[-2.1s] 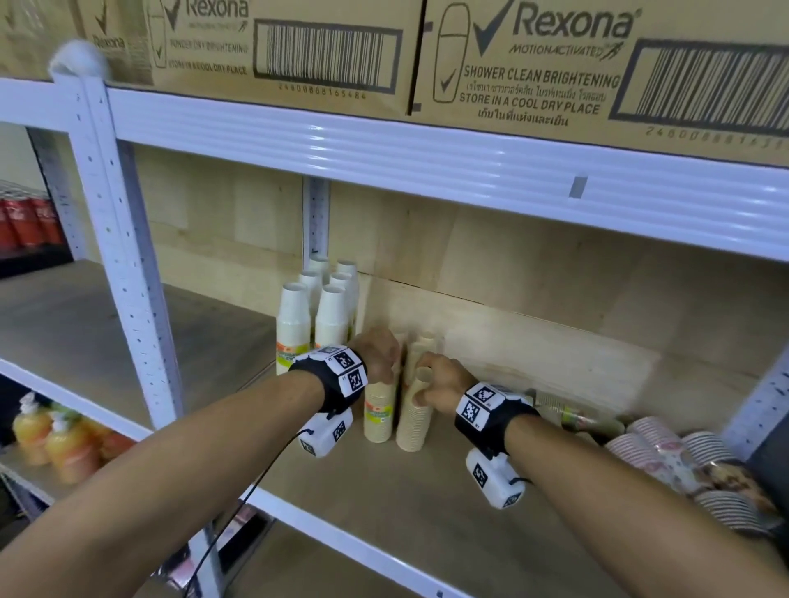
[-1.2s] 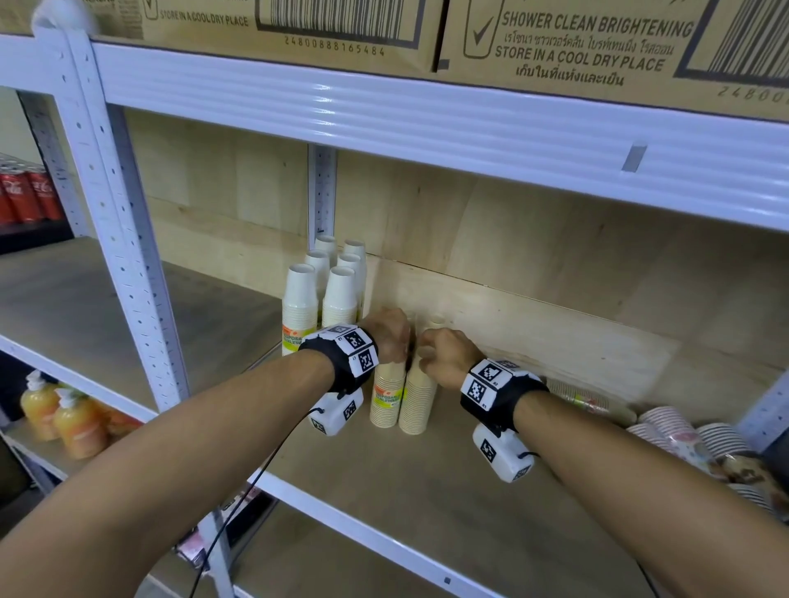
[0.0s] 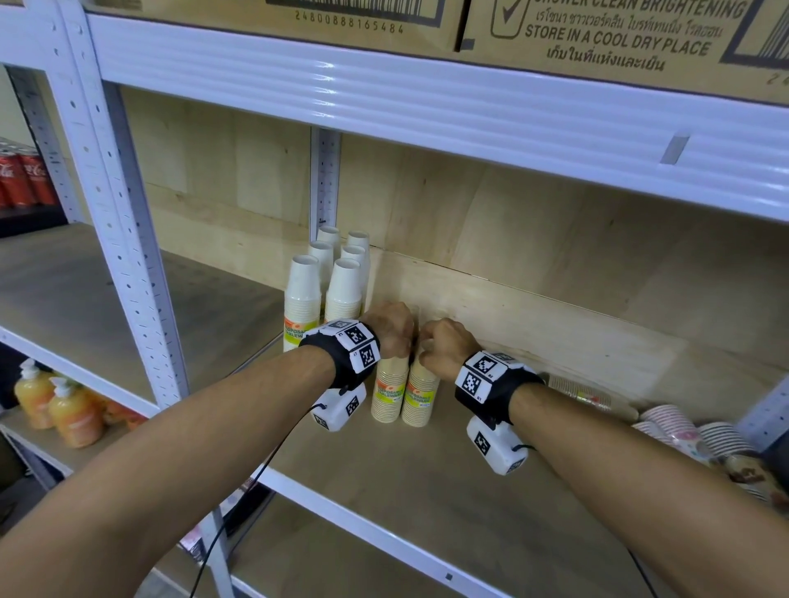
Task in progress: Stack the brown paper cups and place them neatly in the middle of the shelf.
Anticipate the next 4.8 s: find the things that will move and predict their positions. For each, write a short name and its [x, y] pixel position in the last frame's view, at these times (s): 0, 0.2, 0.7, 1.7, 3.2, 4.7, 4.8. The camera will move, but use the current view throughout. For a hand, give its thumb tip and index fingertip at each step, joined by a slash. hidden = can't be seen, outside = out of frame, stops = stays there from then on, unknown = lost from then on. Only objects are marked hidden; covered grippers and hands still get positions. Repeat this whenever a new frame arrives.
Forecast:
brown paper cup stack: [390, 387] [388, 387] [406, 354] stops
brown paper cup stack: [420, 391] [419, 390] [443, 356] stops
brown paper cup stack: hidden hidden [495, 374] [535, 381] [525, 381] [520, 412] [520, 412]
brown paper cup stack: hidden hidden [578, 467] [573, 423] [583, 427] [549, 423] [549, 423]
left hand: [406, 346]/[403, 344] [405, 346]/[402, 344] [445, 322]/[449, 292] [533, 393]/[536, 369] [533, 384]/[533, 348] [536, 380]/[540, 357] [535, 381]/[540, 358]
right hand: [429, 354]/[427, 352] [430, 354]/[424, 350] [474, 326]/[476, 307] [553, 443]/[577, 435] [607, 396]/[603, 385] [549, 380]/[556, 361] [551, 380]/[555, 354]

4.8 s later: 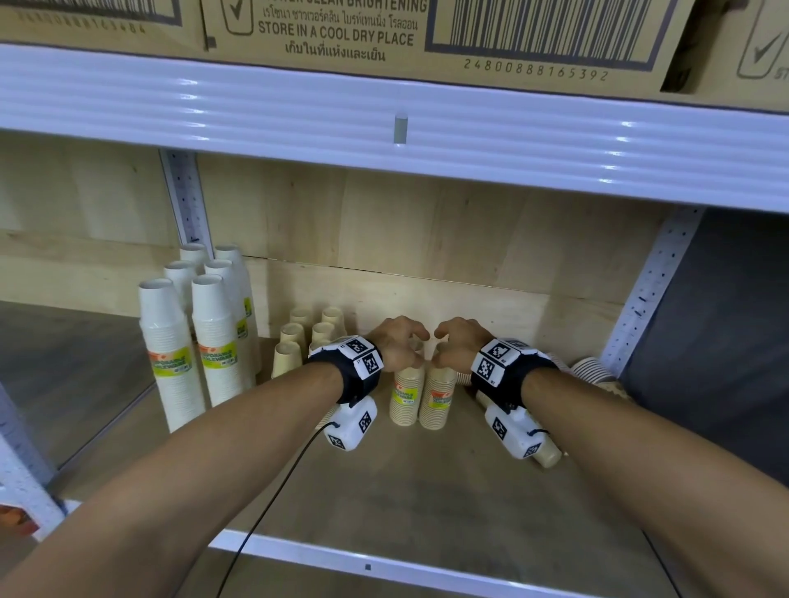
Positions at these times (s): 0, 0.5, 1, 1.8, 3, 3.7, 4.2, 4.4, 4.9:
brown paper cup stack: [407, 391] [407, 392] [402, 399] [282, 424] [272, 386] stops
brown paper cup stack: [438, 395] [437, 395] [437, 395] [325, 420] [307, 383] stops
brown paper cup stack: [472, 362] [472, 362] [472, 362] [472, 362] [472, 362] [472, 362] [501, 366] [499, 364] [492, 366]
brown paper cup stack: [542, 449] [542, 449] [542, 449] [542, 449] [542, 449] [517, 415] [507, 402] stops
left hand: [423, 359]/[427, 336] [424, 357]/[425, 336] [416, 364]/[415, 349] [288, 388]/[294, 369] [364, 311]/[367, 295] [473, 356]/[479, 337] [481, 381]/[485, 365] [471, 383]/[484, 361] [460, 384]/[475, 360]
right hand: [436, 355]/[439, 330] [440, 356]/[441, 337] [437, 358]/[442, 349] [319, 384]/[327, 370] [384, 335]/[394, 331] [514, 418]/[528, 384] [514, 431]/[522, 405] stops

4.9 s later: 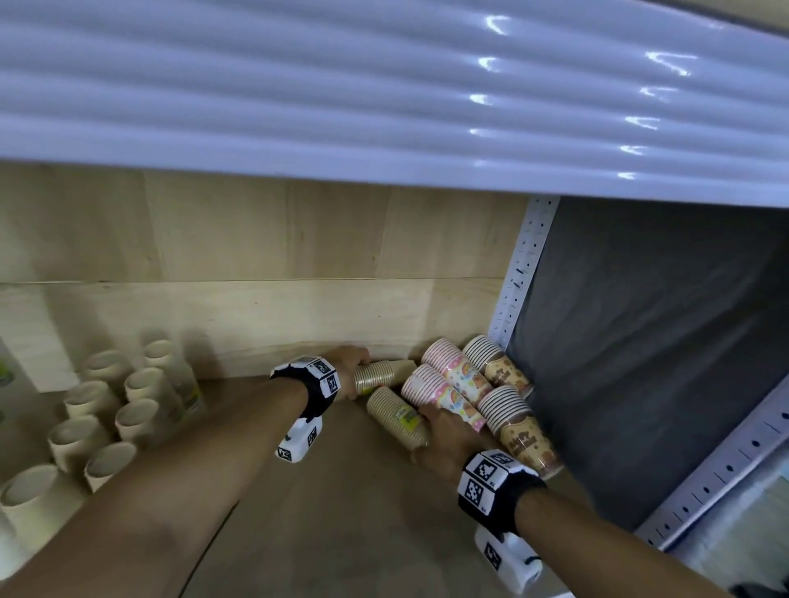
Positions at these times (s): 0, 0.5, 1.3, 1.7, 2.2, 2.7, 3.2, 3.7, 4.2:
brown paper cup stack: [383, 375] [351, 354] [314, 430] [306, 458] [308, 461] [308, 459] [307, 461] [307, 477] outside
brown paper cup stack: [401, 419] [387, 418] [349, 459] [347, 462] [350, 464] [350, 461] [350, 463] [352, 469] [291, 581]
left hand: [353, 395]/[367, 361] [343, 395]/[339, 351] [324, 458]/[316, 419] [334, 384]/[314, 366] [328, 383]/[320, 370] [332, 384]/[322, 362] [327, 388]/[328, 367] [319, 399]/[321, 382] [220, 474]/[219, 455]
right hand: [413, 447]/[418, 405] [401, 420]/[401, 401] [354, 418]/[352, 377] [341, 392]/[355, 364] [348, 393]/[351, 378] [344, 390]/[354, 371] [346, 389]/[350, 380] [347, 401]/[343, 384] [273, 476]/[273, 461]

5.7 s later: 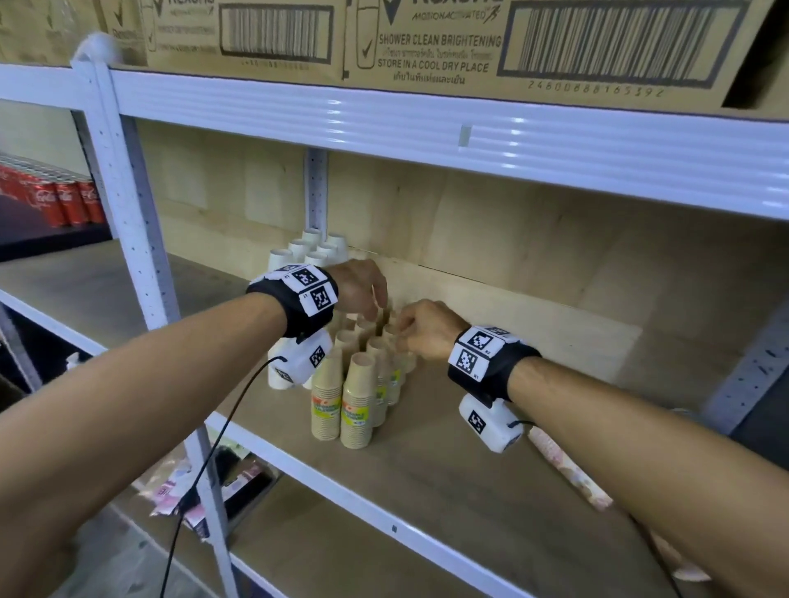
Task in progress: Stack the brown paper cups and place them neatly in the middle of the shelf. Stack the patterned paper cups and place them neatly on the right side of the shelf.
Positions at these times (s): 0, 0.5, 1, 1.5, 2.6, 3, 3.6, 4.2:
pink patterned cup stack: [570, 467] [570, 467] [588, 451] [602, 462] [543, 396] [487, 373] [443, 374] [443, 373]
brown patterned cup stack: [678, 557] [678, 557] [666, 509] [659, 498] [614, 444] [539, 403] [481, 389] [480, 384]
left hand: [376, 318]/[384, 307] [519, 354]/[531, 337] [607, 465]/[632, 439] [580, 489]/[614, 469] [560, 405]/[581, 376] [496, 362]/[515, 342] [454, 361]/[466, 347] [467, 355]/[475, 335]
right hand: [395, 341]/[400, 334] [567, 363]/[579, 349] [660, 478]/[685, 458] [642, 533]/[687, 510] [621, 429]/[635, 417] [545, 383]/[555, 365] [483, 371]/[489, 360] [491, 387]/[502, 344]

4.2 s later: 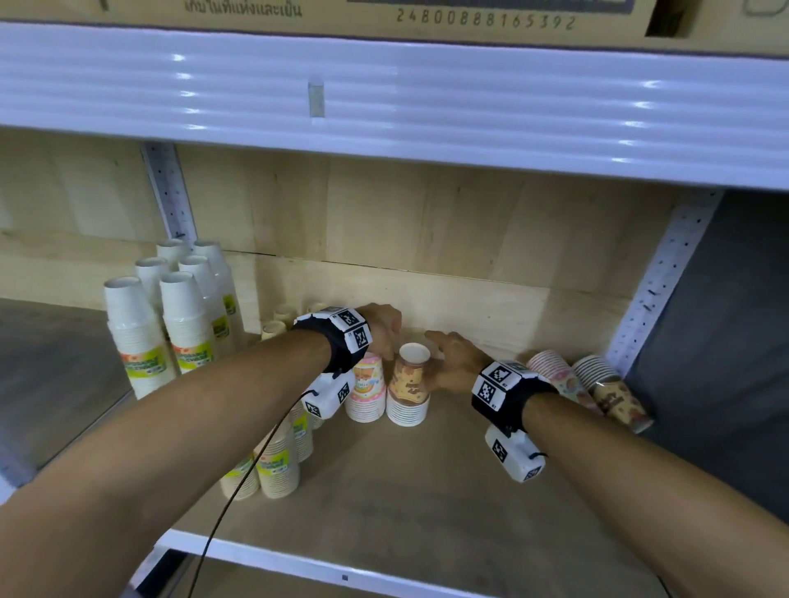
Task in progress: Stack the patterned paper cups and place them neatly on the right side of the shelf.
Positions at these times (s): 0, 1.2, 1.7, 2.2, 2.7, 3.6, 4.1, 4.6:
pink patterned cup stack: [366, 387] [372, 354] stops
brown patterned cup stack: [409, 385] [416, 356] stops
pink patterned cup stack: [561, 379] [593, 397] [580, 391] [584, 377] [527, 382] [505, 405] [498, 375] [499, 353]
brown patterned cup stack: [613, 393] [613, 378] [611, 380] [609, 372] [582, 398] [552, 414] [544, 387] [538, 364]
left hand: [390, 355]/[395, 330] [581, 413]/[595, 384] [580, 417]/[592, 399] [579, 397]/[584, 372] [542, 377]/[542, 348] [527, 376]/[508, 360] [513, 349]/[504, 328] [511, 332]/[503, 319]
right hand: [421, 385]/[424, 334] [611, 400]/[625, 391] [604, 409]/[632, 392] [605, 385]/[620, 376] [571, 373]/[569, 361] [532, 370]/[550, 366] unknown

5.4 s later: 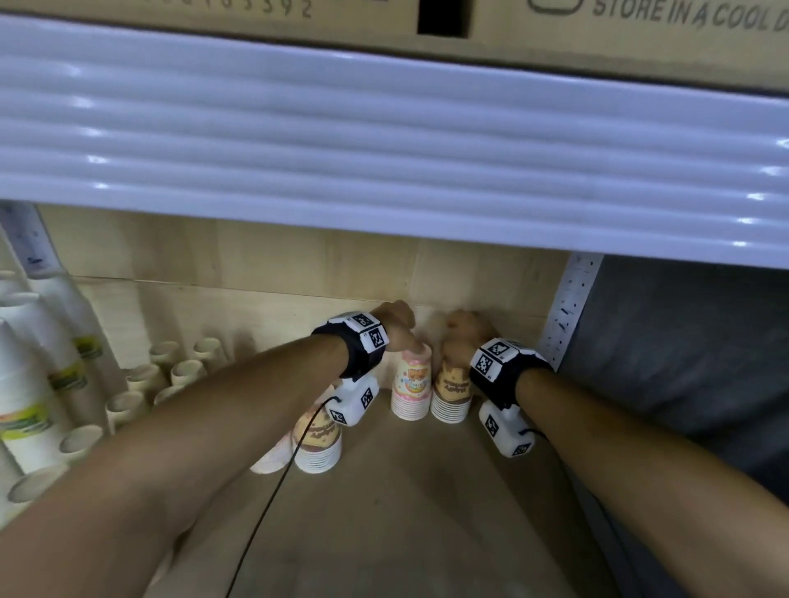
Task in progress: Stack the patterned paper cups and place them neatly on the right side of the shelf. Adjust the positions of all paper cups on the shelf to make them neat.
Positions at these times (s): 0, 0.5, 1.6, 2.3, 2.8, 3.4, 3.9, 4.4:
pink patterned cup stack: [274, 456] [274, 456] [287, 438] [406, 423] [412, 427] [414, 426] [403, 448] [403, 448]
brown patterned cup stack: [318, 439] [318, 439] [345, 431] [462, 427] [460, 429] [460, 428] [456, 435] hidden
pink patterned cup stack: [412, 382] [420, 358] [420, 358] [420, 358] [420, 358] [420, 358] [420, 358] hidden
left hand: [424, 345]/[408, 321] [311, 346]/[299, 333] [311, 397]/[318, 364] [424, 391]/[423, 359] [429, 399]/[424, 375] [427, 390]/[418, 351] [292, 362]/[290, 332] [64, 431]/[74, 412]
right hand: [442, 346]/[446, 344] [326, 360]/[326, 340] [347, 403]/[339, 374] [461, 395]/[458, 381] [456, 396]/[451, 385] [458, 396]/[455, 383] [389, 355]/[399, 322] [150, 414]/[162, 391]

